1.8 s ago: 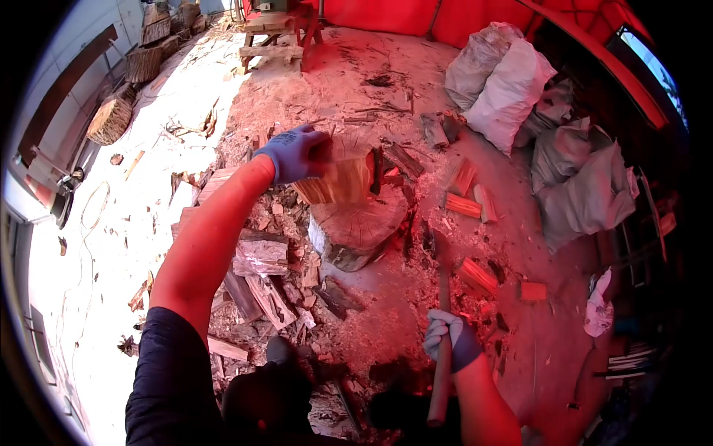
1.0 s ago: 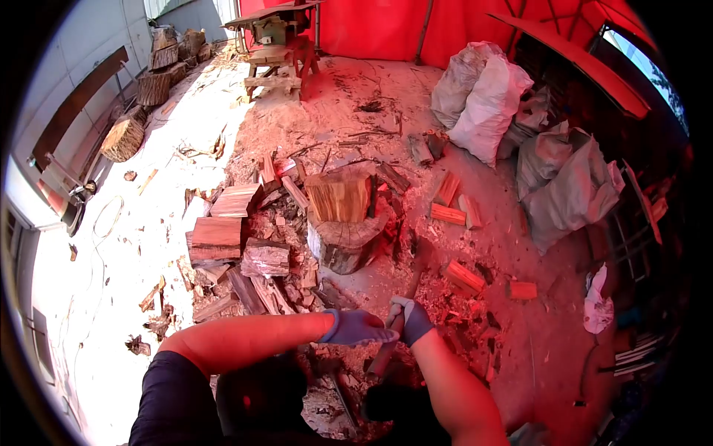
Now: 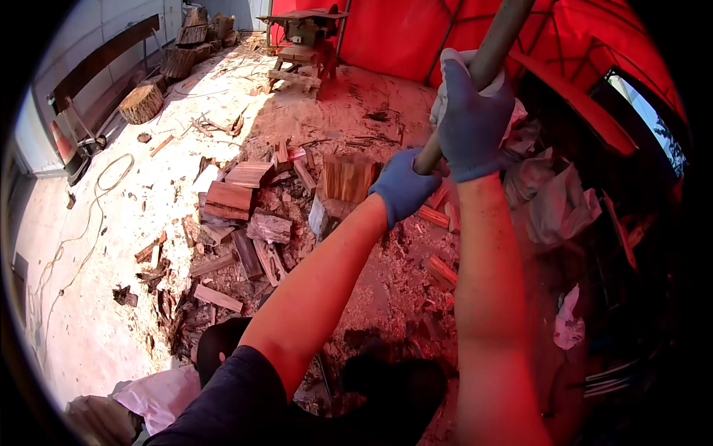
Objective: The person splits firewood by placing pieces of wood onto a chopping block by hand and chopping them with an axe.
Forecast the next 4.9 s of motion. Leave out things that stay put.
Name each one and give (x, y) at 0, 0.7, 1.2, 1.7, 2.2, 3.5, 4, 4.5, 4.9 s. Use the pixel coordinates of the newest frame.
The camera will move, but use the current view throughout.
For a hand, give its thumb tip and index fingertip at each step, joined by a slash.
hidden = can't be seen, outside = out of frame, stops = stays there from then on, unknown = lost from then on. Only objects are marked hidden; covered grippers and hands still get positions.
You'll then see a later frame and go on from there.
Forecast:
long-handled axe: (490, 56) (365, 235) (440, 89) (364, 225) (417, 139) (379, 240) (409, 253) (403, 252) (405, 239)
yellowish split wood chunk: (349, 178) (349, 178) (350, 180) (351, 182) (404, 36) (176, 167) (168, 185) stops
left hand: (439, 175)/(438, 172) (367, 337)/(362, 334) (395, 222)/(396, 221) (360, 332)/(356, 335) (367, 281)/(366, 274) (263, 255)/(261, 238) (220, 333)/(220, 335) (218, 215)/(205, 218) (217, 193)/(211, 195)
right hand: (450, 57)/(458, 67) (346, 268)/(351, 273) (401, 100)/(407, 115) (344, 259)/(351, 264) (368, 191)/(375, 205) (373, 254)/(375, 258) (402, 258)/(406, 262) (420, 259)/(403, 258) (424, 247)/(404, 246)

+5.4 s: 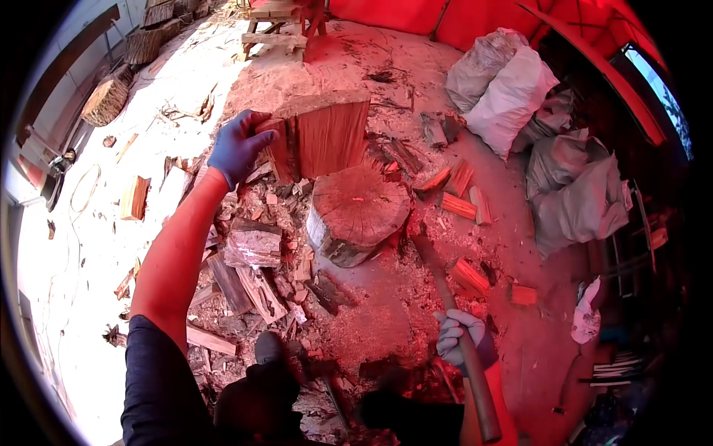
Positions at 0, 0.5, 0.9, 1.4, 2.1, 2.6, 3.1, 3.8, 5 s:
long-handled axe: (450, 312) (449, 318) (444, 325) (441, 354) (387, 303) (380, 287) (441, 314) (465, 321) (467, 317)
large reddish split wood chunk: (317, 136) (361, 169) (299, 127) stops
bark-covered wood chunk: (253, 244) (253, 244) (253, 244) (253, 244) (253, 244) (253, 244) (253, 244) (253, 244) (385, 174)
left hand: (274, 132)/(271, 120) (325, 167)/(322, 145) (375, 236)/(367, 199) outside/(412, 438) (390, 400)/(390, 403) (369, 396)/(353, 391) outside/(436, 413) (244, 262)/(223, 253) (380, 173)/(395, 148)
right hand: (452, 314)/(435, 313) (445, 319)/(434, 320) (435, 323)/(431, 328) (413, 345)/(412, 354) (365, 320)/(375, 322) (359, 317)/(366, 319) (430, 313)/(440, 323) (473, 333)/(460, 338) (471, 325)/(459, 331)

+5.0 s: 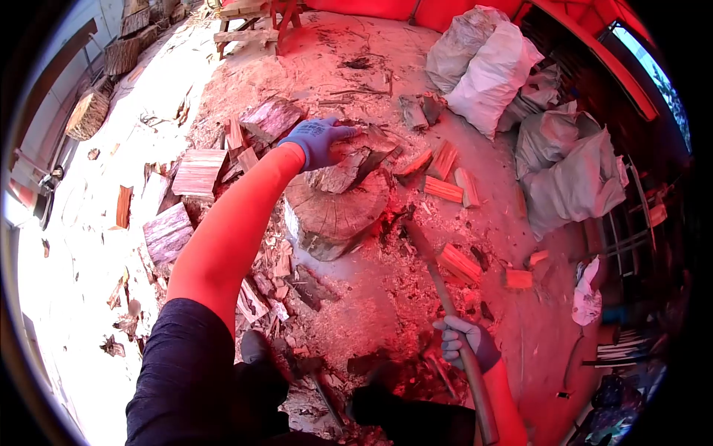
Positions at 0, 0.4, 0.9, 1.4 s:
long-handled axe: (449, 310) (448, 308) (437, 327) (431, 373)
left hand: (342, 158)/(357, 131) (333, 167)/(334, 127) (339, 198)/(319, 176) outside
right hand: (454, 319)/(440, 325) (450, 319)/(439, 325) (432, 326)/(426, 334) (405, 351)/(411, 357)

